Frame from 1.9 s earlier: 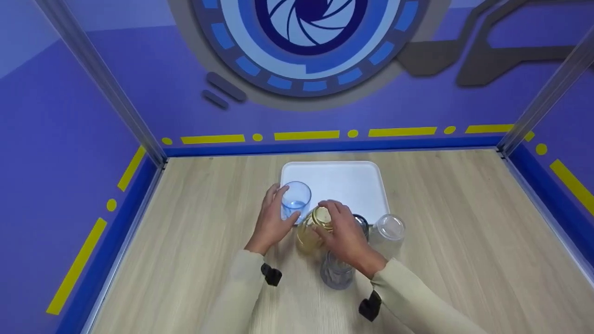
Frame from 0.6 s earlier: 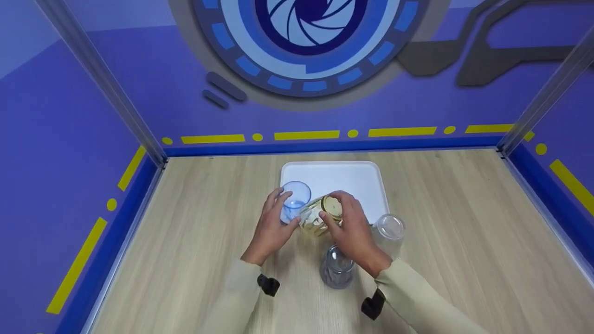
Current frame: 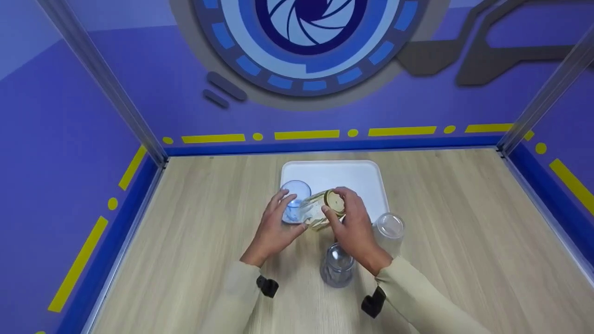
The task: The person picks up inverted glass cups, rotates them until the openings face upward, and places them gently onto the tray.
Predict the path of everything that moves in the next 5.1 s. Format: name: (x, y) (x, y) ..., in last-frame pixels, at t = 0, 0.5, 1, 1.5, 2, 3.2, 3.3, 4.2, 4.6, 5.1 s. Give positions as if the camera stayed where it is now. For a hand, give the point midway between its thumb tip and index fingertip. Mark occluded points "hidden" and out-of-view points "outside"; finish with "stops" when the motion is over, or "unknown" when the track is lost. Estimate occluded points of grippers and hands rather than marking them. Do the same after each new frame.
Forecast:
yellow glass cup: (321, 210) (321, 209) (322, 207) (321, 206) (321, 205) (321, 204) (321, 204) (320, 200) (316, 194) (312, 190)
left hand: (305, 213) (310, 216) (310, 216) (310, 213) (310, 211) (312, 208) (312, 208) (311, 203) (308, 199) (306, 193)
right hand: (331, 201) (333, 199) (336, 196) (341, 195) (344, 192) (344, 194) (344, 194) (344, 191) stops

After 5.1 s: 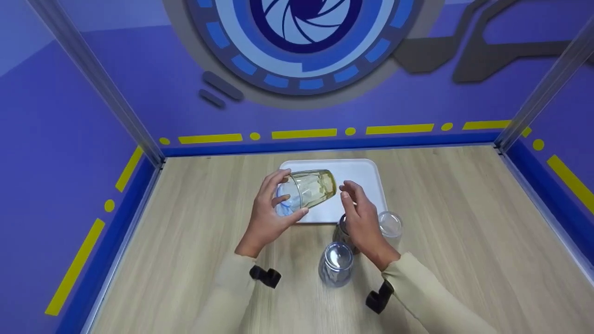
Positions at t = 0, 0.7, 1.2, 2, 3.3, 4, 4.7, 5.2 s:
yellow glass cup: (309, 189) (305, 183) (305, 181) (303, 179) (300, 174) (300, 172) stops
left hand: (303, 193) (300, 186) (301, 183) (300, 181) (301, 175) (302, 172) (304, 169) (304, 167)
right hand: (345, 190) (344, 194) (348, 199) (347, 209) (343, 226) (343, 227) stops

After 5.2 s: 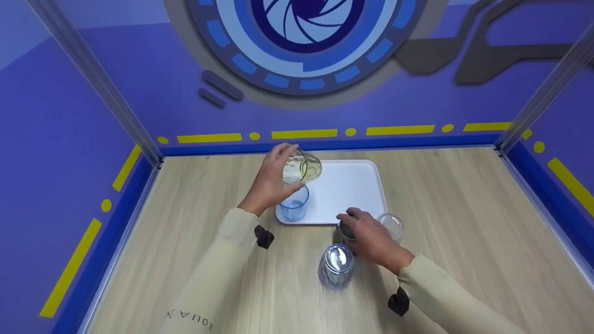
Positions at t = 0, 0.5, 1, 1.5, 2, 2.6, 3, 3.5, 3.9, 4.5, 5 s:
dark smoky glass cup: (347, 234) (347, 234) (347, 233) (347, 233) (348, 230) (350, 222) (349, 215) (348, 209) (350, 205) stops
right hand: (345, 233) (345, 233) (347, 232) (348, 231) (352, 228) (351, 218) (353, 213) (354, 208) (357, 204) (361, 201) (363, 201)

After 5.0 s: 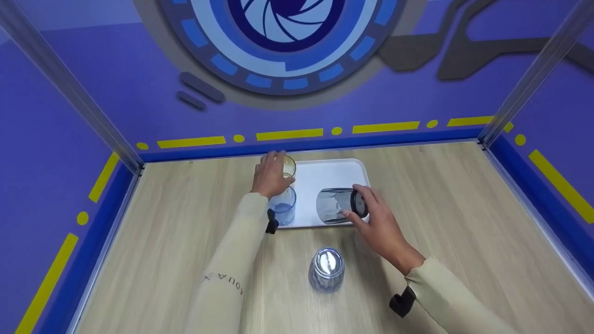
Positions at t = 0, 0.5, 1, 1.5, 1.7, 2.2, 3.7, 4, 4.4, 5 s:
dark smoky glass cup: (341, 205) (342, 205) (342, 204) (341, 202) (342, 201) (342, 199) (342, 192) stops
left hand: (293, 168) (293, 169) (293, 169) (293, 169) (294, 168) (293, 169) (307, 185) (313, 190) (319, 192) (324, 192)
right hand: (351, 203) (353, 203) (354, 201) (355, 200) (356, 199) (356, 197) (357, 190) stops

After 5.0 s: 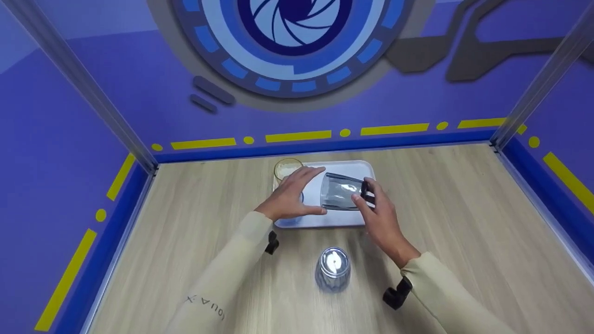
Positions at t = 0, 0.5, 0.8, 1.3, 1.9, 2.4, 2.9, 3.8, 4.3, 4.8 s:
dark smoky glass cup: (346, 192) (347, 192) (348, 193) (349, 194) (343, 192) (336, 192) (331, 191) stops
right hand: (361, 189) (363, 188) (364, 189) (365, 189) (368, 188) (375, 190) (380, 192) (381, 201) (380, 208) (381, 218)

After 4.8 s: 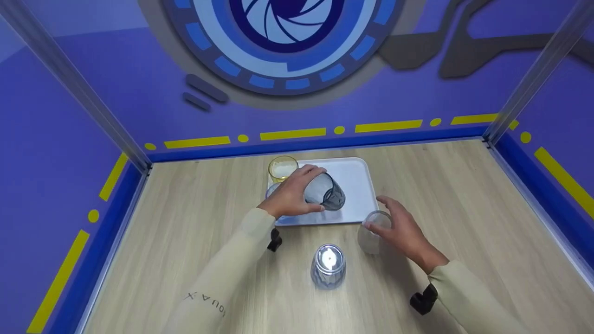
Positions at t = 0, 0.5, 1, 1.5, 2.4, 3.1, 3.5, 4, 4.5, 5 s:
clear colorless glass cup: (373, 232) (373, 232) (374, 232) (373, 233) (371, 232) (370, 228) (369, 224) (368, 214) (366, 211) (364, 208)
left hand: (330, 193) (329, 195) (328, 198) (328, 200) (327, 199) (328, 198) (328, 199) (330, 199) (334, 205) (341, 209)
right hand: (375, 214) (375, 218) (374, 221) (374, 223) (374, 222) (375, 215) (376, 211) (379, 204) (381, 203) (381, 199)

